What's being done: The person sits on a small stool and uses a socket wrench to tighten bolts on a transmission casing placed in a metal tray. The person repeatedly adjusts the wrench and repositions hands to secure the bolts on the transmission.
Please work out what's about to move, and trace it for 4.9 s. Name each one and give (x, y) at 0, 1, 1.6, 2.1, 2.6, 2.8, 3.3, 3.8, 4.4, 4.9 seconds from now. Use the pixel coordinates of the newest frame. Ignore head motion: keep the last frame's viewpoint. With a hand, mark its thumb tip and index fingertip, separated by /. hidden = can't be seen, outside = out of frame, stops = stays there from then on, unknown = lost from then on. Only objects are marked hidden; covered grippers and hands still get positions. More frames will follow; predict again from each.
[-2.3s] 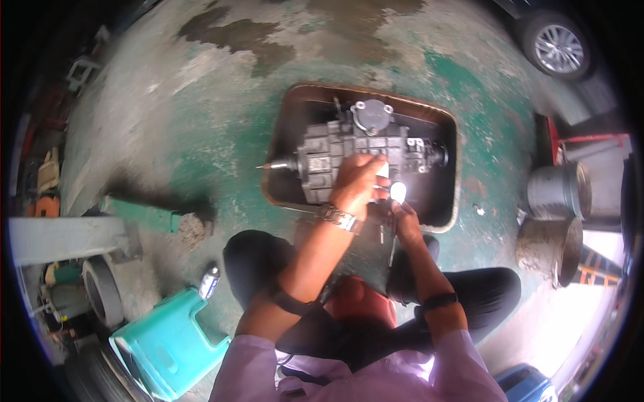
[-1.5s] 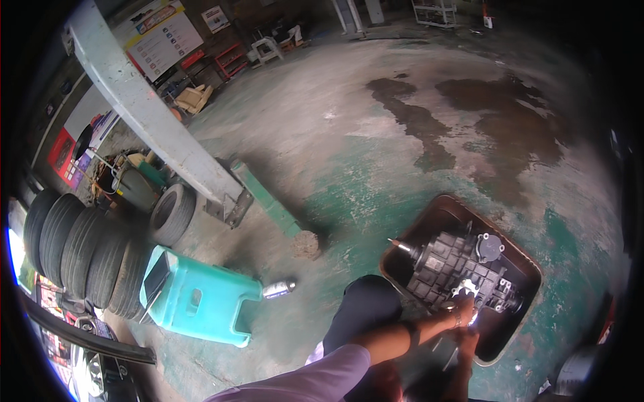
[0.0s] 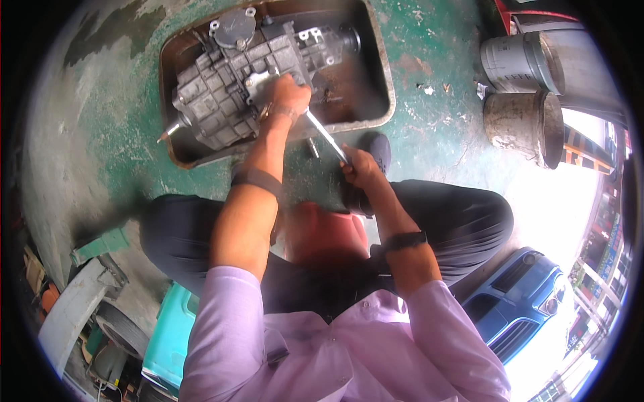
chrome ratchet socket wrench: (322, 131) (331, 131) (333, 136) (332, 134) (339, 98) (339, 106) (340, 124) (332, 136) (324, 141) (313, 152)
left hand: (303, 85)/(295, 88) (307, 80)/(298, 86) (307, 84)/(292, 86) (306, 87)/(290, 86) (289, 108)/(288, 113) (289, 104)/(288, 111) (295, 96)/(291, 103) (295, 106)/(287, 104) (303, 103)/(288, 95) (308, 98)/(294, 92)
right hand: (340, 150)/(343, 161) (347, 138)/(344, 159) (353, 144)/(351, 160) (360, 151)/(358, 163) (381, 59)/(379, 71) (388, 77)/(384, 87) (377, 131)/(375, 137) (368, 144)/(366, 153) (352, 154)/(348, 165) (324, 168)/(317, 178)

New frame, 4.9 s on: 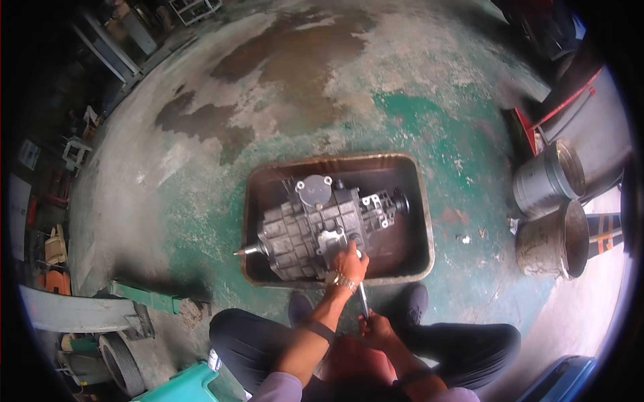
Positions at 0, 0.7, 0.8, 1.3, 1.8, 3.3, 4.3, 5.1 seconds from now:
chrome ratchet socket wrench: (362, 296) (385, 274) (390, 266) (377, 221) (385, 233) (383, 288) (388, 278) (347, 240)
left hand: (364, 253)/(354, 246) (363, 246)/(352, 247) (362, 244)/(350, 246) (346, 247)/(352, 253) (345, 246)/(350, 253) (362, 259)/(347, 257) (362, 261)/(345, 261) (341, 263)/(353, 262)
right hand: (370, 310)/(362, 318) (413, 281)/(410, 286) (422, 266)/(420, 273) (389, 187)/(392, 197) (408, 212)/(409, 215) (403, 298)/(401, 302) (417, 276)/(410, 284) (330, 202)/(336, 195)

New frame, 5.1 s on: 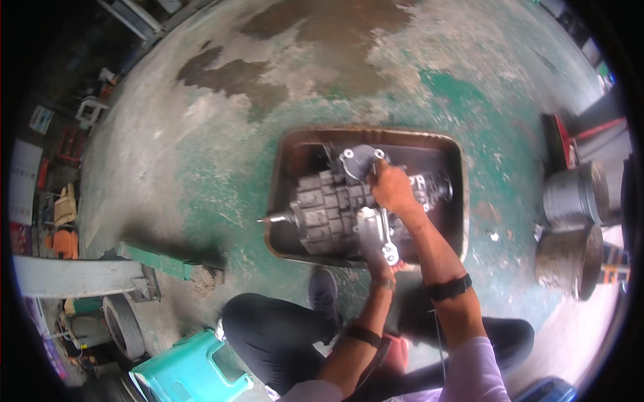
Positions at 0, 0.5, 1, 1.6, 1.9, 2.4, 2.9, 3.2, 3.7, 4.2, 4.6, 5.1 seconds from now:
chrome ratchet socket wrench: (384, 219) (416, 267) (398, 279) (391, 286) (399, 280) (419, 228) (396, 281) (387, 277) (386, 277) (402, 257) (360, 230) (395, 257)
left hand: (373, 242)/(384, 242) (384, 248)/(377, 250) (390, 248)/(380, 245) (394, 248)/(380, 242) (396, 245)/(380, 241) (370, 242)/(380, 246) (369, 256)/(364, 255) (369, 249)/(358, 247) (367, 242)/(358, 245) (356, 240)/(353, 242) (349, 250)/(362, 252) (360, 236)/(355, 236)
right hand: (374, 176)/(381, 169) (448, 268)/(446, 267) (413, 292)/(410, 290) (398, 300)/(392, 300) (413, 294)/(409, 295) (448, 206)/(444, 210) (429, 284)/(424, 287) (413, 288)/(409, 287) (408, 287)/(406, 288) (433, 251)/(427, 250) (357, 201)/(365, 199) (432, 258)/(431, 257)

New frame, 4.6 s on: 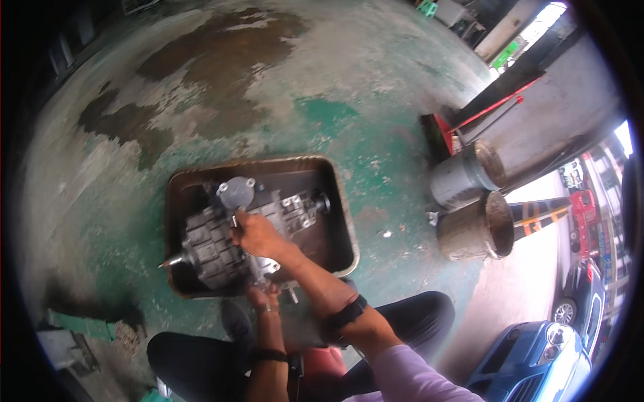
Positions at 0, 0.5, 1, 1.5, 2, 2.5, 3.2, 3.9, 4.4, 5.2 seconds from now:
chrome ratchet socket wrench: (251, 257) (290, 275) (272, 274) (273, 277) (281, 262) (288, 258) (257, 240) (292, 261) (281, 268) (291, 263)
left hand: (249, 280)/(261, 279) (253, 262)/(249, 263) (252, 246)/(240, 240) (257, 244)/(241, 237) (256, 237)/(240, 237) (255, 232)/(243, 234) (245, 249)/(246, 251) (268, 249)/(256, 234) (269, 246)/(257, 233) (271, 229)/(258, 234)
right hand: (238, 229)/(245, 226) (325, 266)/(323, 266) (301, 288)/(298, 289) (294, 292)/(287, 296) (313, 270)/(309, 273) (319, 258)/(317, 259) (247, 208)/(252, 209) (334, 263)/(328, 262) (310, 285)/(303, 285) (318, 276)/(313, 275)

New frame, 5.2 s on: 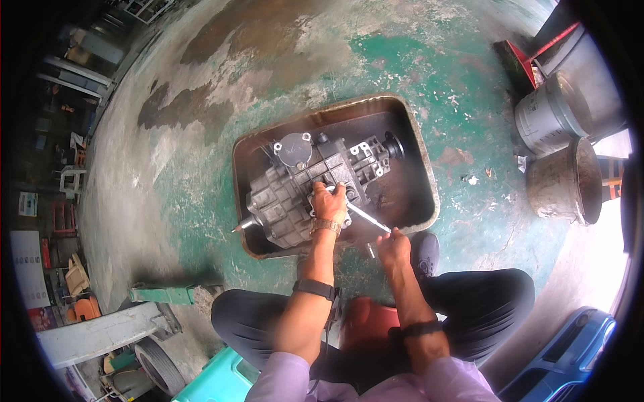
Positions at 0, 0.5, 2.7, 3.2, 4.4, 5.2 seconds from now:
chrome ratchet socket wrench: (365, 216) (374, 188) (383, 237) (383, 242) (320, 204) (367, 228)
left hand: (340, 182)/(328, 188) (337, 179)/(330, 186) (363, 218)/(354, 223) (370, 216)/(347, 212) (344, 220)/(354, 213) (346, 238)/(353, 236)
right hand: (396, 229)/(391, 228) (410, 174)/(406, 176) (408, 240)/(406, 240) (406, 252)/(404, 255) (299, 200)/(304, 193) (367, 205)/(366, 210)

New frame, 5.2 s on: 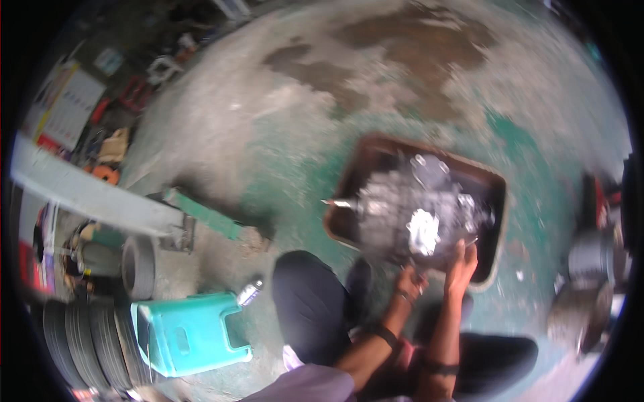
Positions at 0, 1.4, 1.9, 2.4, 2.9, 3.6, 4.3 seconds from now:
chrome ratchet socket wrench: (438, 263) (435, 271) (400, 223) (393, 265) (444, 286) (436, 289) (432, 287)
left hand: (410, 264)/(415, 265) (419, 249)/(408, 253) (402, 250)/(415, 251) (391, 271)/(404, 275) (429, 259)/(421, 256) (439, 257)/(431, 251) (438, 255)/(427, 247)
right hand: (458, 243)/(453, 247) (457, 276)/(453, 278) (391, 208)/(395, 208) (387, 260)/(389, 258) (467, 296)/(463, 293) (444, 301)/(438, 299) (439, 303)/(433, 300)

